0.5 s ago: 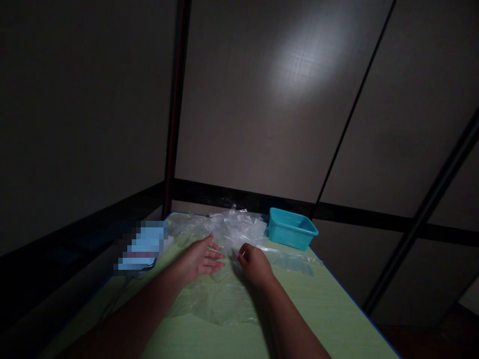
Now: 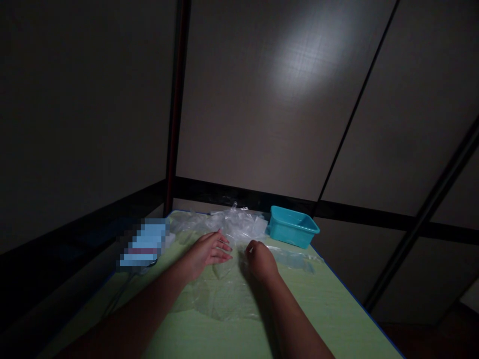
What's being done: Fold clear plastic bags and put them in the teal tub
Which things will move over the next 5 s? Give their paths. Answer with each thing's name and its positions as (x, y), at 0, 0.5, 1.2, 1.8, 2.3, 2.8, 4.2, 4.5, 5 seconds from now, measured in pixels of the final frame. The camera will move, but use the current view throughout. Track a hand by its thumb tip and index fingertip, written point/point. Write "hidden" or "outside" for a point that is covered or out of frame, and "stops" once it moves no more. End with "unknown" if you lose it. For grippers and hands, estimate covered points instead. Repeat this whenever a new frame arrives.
clear plastic bag: (225, 284) (228, 287) (226, 288) (219, 293) (214, 287) (222, 289) (241, 292) (242, 293) (245, 287)
left hand: (221, 230)/(226, 241) (228, 243)/(225, 253) (226, 233)/(226, 245) (232, 246)/(227, 260) (231, 244)/(226, 260) (233, 248)/(229, 262) (237, 308)/(244, 310) (237, 300)/(238, 311) (234, 290)/(221, 299)
right hand: (252, 253)/(248, 252) (259, 260)/(256, 257) (243, 257)/(242, 257) (233, 270)/(230, 269) outside/(226, 331) (237, 333)/(227, 319) (255, 315)/(248, 317) (274, 305)/(269, 275) (278, 291)/(280, 299)

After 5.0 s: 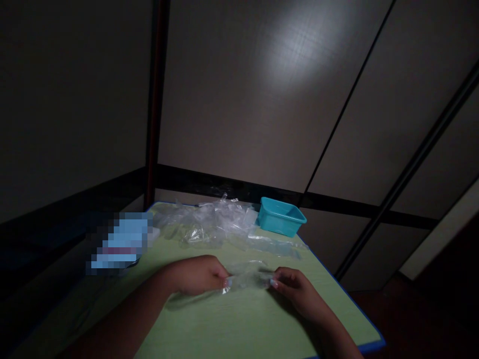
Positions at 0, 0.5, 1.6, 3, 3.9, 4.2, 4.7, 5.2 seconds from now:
clear plastic bag: (239, 280) (240, 280) (234, 289) (234, 292) (234, 291) (244, 294) stops
left hand: (230, 285)/(215, 296) (234, 279)/(223, 295) (228, 287)/(232, 258) (223, 296)/(227, 295) (235, 263)/(236, 249) (245, 317)/(262, 287) (240, 312)/(258, 293) (240, 312)/(257, 291)
right hand: (272, 281)/(273, 289) (276, 272)/(276, 284) (270, 271)/(265, 262) (274, 264)/(272, 270) (272, 269)/(272, 272) (275, 266)/(274, 272) (275, 266)/(278, 274) (279, 266)/(279, 272)

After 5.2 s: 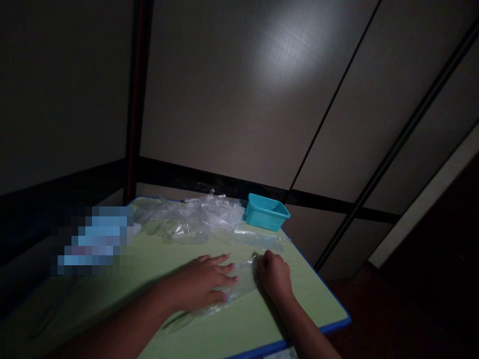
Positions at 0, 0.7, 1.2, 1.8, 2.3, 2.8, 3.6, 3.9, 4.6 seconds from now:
clear plastic bag: (230, 286) (231, 285) (230, 287) (235, 288) (230, 290) (224, 276) (215, 275) (217, 274) (221, 272)
left hand: (224, 302)/(241, 282) (226, 299)/(241, 280) (224, 302)/(240, 283) (224, 302)/(241, 282) (223, 303)/(236, 289) (223, 255)/(216, 262) (196, 295)/(199, 284) (209, 266)/(210, 257) (276, 286)/(257, 254)
right hand: (263, 258)/(263, 264) (264, 260)/(262, 262) (263, 259)/(265, 261) (247, 302)/(249, 272) (240, 284)/(237, 259) (241, 267)/(241, 247) (223, 272)/(231, 244) (223, 279)/(231, 244) (242, 257)/(245, 239)

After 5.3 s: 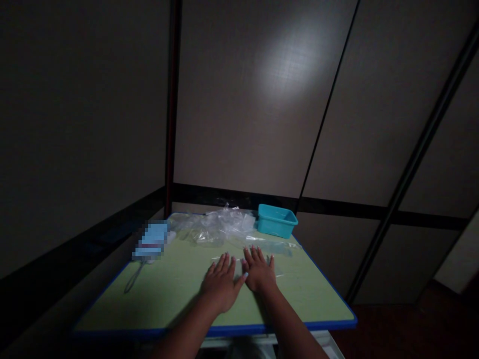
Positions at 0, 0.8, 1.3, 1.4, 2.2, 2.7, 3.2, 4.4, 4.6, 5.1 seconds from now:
clear plastic bag: (239, 267) (240, 262) (239, 268) (240, 266) (240, 269) (251, 266) (246, 266) stops
left hand: (245, 275)/(235, 259) (244, 267)/(239, 250) (237, 271)/(234, 254) (235, 270)/(231, 252) (221, 268)/(218, 249) (241, 273)/(246, 255) (233, 263)/(238, 250) (235, 262)/(231, 271) stops
right hand: (245, 260)/(245, 248) (239, 259)/(243, 245) (247, 260)/(251, 248) (251, 261)/(254, 249) (262, 251)/(264, 238) (262, 233)/(263, 218) (264, 235)/(267, 223) (264, 251)/(258, 249) stops

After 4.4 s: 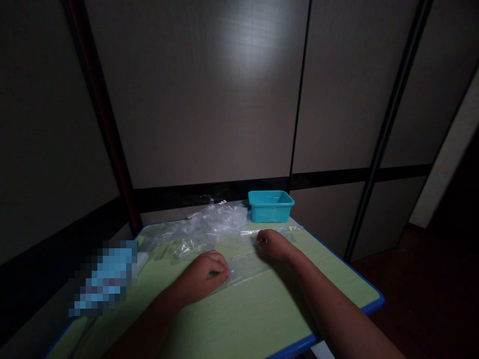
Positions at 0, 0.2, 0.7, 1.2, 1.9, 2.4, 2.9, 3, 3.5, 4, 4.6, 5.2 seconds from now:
clear plastic bag: (243, 267) (243, 267) (243, 267) (243, 268) (245, 262) (247, 261) (244, 255) (244, 255) (245, 255) (245, 253) (246, 251) (241, 253)
left hand: (231, 273)/(229, 285) (231, 275)/(229, 285) (230, 273)/(230, 283) (230, 271)/(229, 283) (230, 279)/(237, 278) (232, 282)/(239, 275) (233, 285)/(241, 273) (233, 286)/(241, 273) (233, 289)/(242, 276) (233, 296)/(241, 273) (234, 300)/(244, 272) (236, 300)/(244, 270)
right hand: (264, 244)/(257, 244) (267, 245)/(256, 244) (268, 243)/(261, 244) (259, 252)/(265, 251) (260, 241)/(262, 243) (259, 245)/(267, 245) (255, 232)/(262, 238) (255, 231)/(262, 238) (255, 229)/(261, 236) (255, 228)/(259, 235) (261, 218)/(252, 232) (247, 264)/(235, 247)

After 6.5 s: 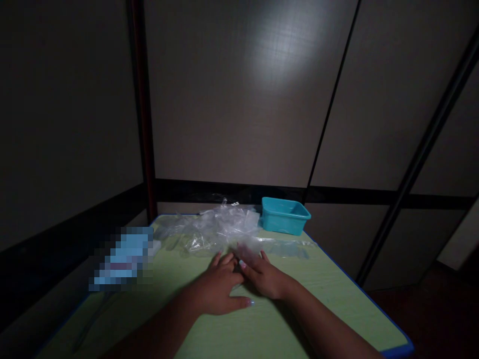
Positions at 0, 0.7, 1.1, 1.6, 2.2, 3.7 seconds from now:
clear plastic bag: (244, 257) (237, 270) (236, 269) (236, 268) (235, 267) (233, 277)
left hand: (248, 307)/(252, 281) (246, 306)/(254, 272) (246, 300)/(255, 272) (243, 295)/(254, 270) (243, 294)/(253, 268) (224, 272)/(226, 262)
right hand: (241, 265)/(234, 249) (252, 293)/(250, 246) (252, 288)/(251, 245) (254, 283)/(251, 244) (253, 280)/(247, 248) (258, 280)/(247, 250)

